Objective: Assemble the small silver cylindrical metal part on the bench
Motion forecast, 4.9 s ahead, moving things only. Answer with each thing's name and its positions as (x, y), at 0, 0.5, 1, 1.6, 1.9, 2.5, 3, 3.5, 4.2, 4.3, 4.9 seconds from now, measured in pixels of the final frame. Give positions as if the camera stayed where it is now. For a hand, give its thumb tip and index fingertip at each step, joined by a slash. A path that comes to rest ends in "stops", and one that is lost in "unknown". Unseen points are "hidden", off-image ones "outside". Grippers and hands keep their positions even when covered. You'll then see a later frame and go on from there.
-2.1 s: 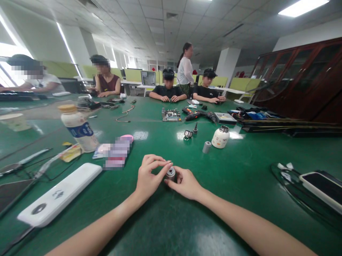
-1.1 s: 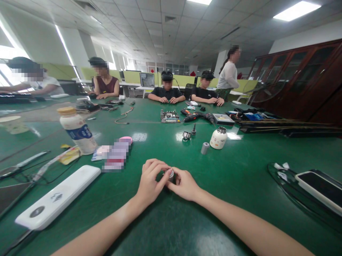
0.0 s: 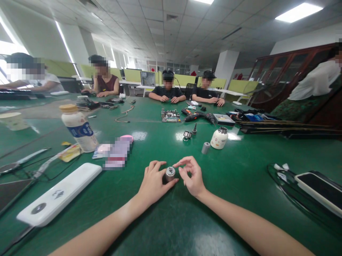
left hand: (176, 180)/(172, 172) (177, 179)/(173, 163) (176, 178)/(173, 172) (176, 179)/(174, 173) (176, 178)/(174, 172) (177, 179)/(173, 171) (177, 178)/(172, 171) (176, 174)/(172, 168) (161, 171)/(159, 171) (161, 168)/(159, 171) (162, 167)/(162, 168)
right hand: (178, 168)/(179, 164) (180, 158)/(183, 158) (169, 167)/(178, 171) (173, 169)/(176, 173) (172, 168)/(174, 168) (180, 154)/(178, 162) (184, 151)/(183, 160) (171, 166)/(169, 165) (176, 165)/(174, 164) stops

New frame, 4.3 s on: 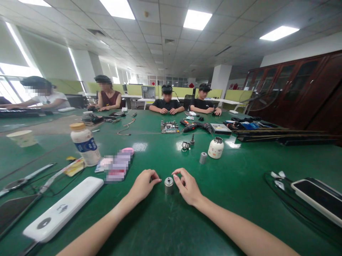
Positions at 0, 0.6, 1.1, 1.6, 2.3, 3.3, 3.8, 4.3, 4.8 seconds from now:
left hand: (161, 179)/(159, 183) (162, 178)/(162, 180) (170, 179)/(172, 176) (169, 186)/(168, 169) (167, 176)/(164, 168) (169, 180)/(168, 168) (168, 181)/(171, 174) (173, 184)/(175, 172) (169, 175)/(167, 169)
right hand: (174, 177)/(173, 177) (174, 176)/(173, 177) (174, 176)/(173, 177) (167, 194)/(164, 179) (166, 196)/(166, 181) stops

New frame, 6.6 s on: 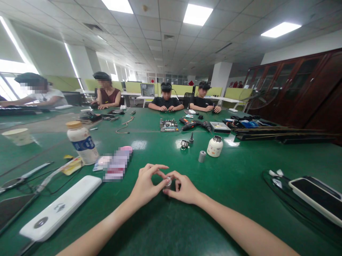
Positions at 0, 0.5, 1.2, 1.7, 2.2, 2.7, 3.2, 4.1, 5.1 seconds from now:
left hand: (168, 179)/(168, 170) (168, 180)/(169, 170) (160, 175)/(159, 168) (166, 179)/(167, 170) (167, 180)/(169, 171) (168, 179)/(168, 170) (159, 175)/(159, 168) (167, 181)/(168, 172) (162, 178)/(161, 171)

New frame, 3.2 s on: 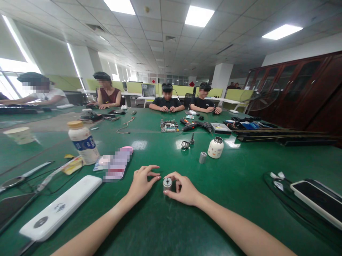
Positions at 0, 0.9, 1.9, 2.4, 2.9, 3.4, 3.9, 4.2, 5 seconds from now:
left hand: (159, 176)/(160, 169) (168, 182)/(168, 173) (162, 179)/(162, 171) (167, 180)/(164, 171) (167, 181)/(166, 173) (167, 182)/(169, 175) (169, 181)/(169, 173) (169, 180)/(168, 173) (162, 173)/(162, 173)

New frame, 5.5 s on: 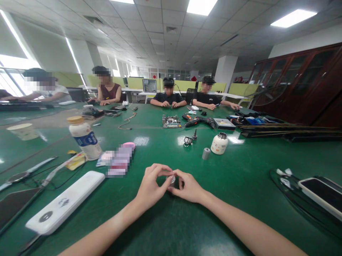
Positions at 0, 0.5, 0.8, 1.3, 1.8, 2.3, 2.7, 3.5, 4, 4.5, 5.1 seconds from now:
left hand: (171, 177)/(172, 174) (171, 176)/(170, 170) (166, 170)/(163, 167) (165, 171)/(163, 168) (170, 176)/(168, 172) (169, 178)/(170, 172) (172, 177)/(172, 170) (164, 175)/(163, 166) (172, 177)/(167, 170) (172, 178)/(168, 161) (172, 177)/(171, 163)

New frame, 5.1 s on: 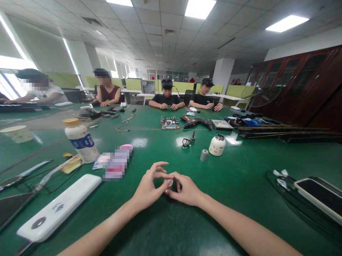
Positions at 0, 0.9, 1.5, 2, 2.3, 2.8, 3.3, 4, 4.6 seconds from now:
left hand: (170, 180)/(169, 165) (167, 174)/(161, 166) (165, 174)/(161, 168) (169, 179)/(166, 174) (168, 180)/(171, 176) (169, 179)/(167, 173) (162, 173)/(160, 170) (167, 178)/(164, 176) (168, 179)/(168, 178)

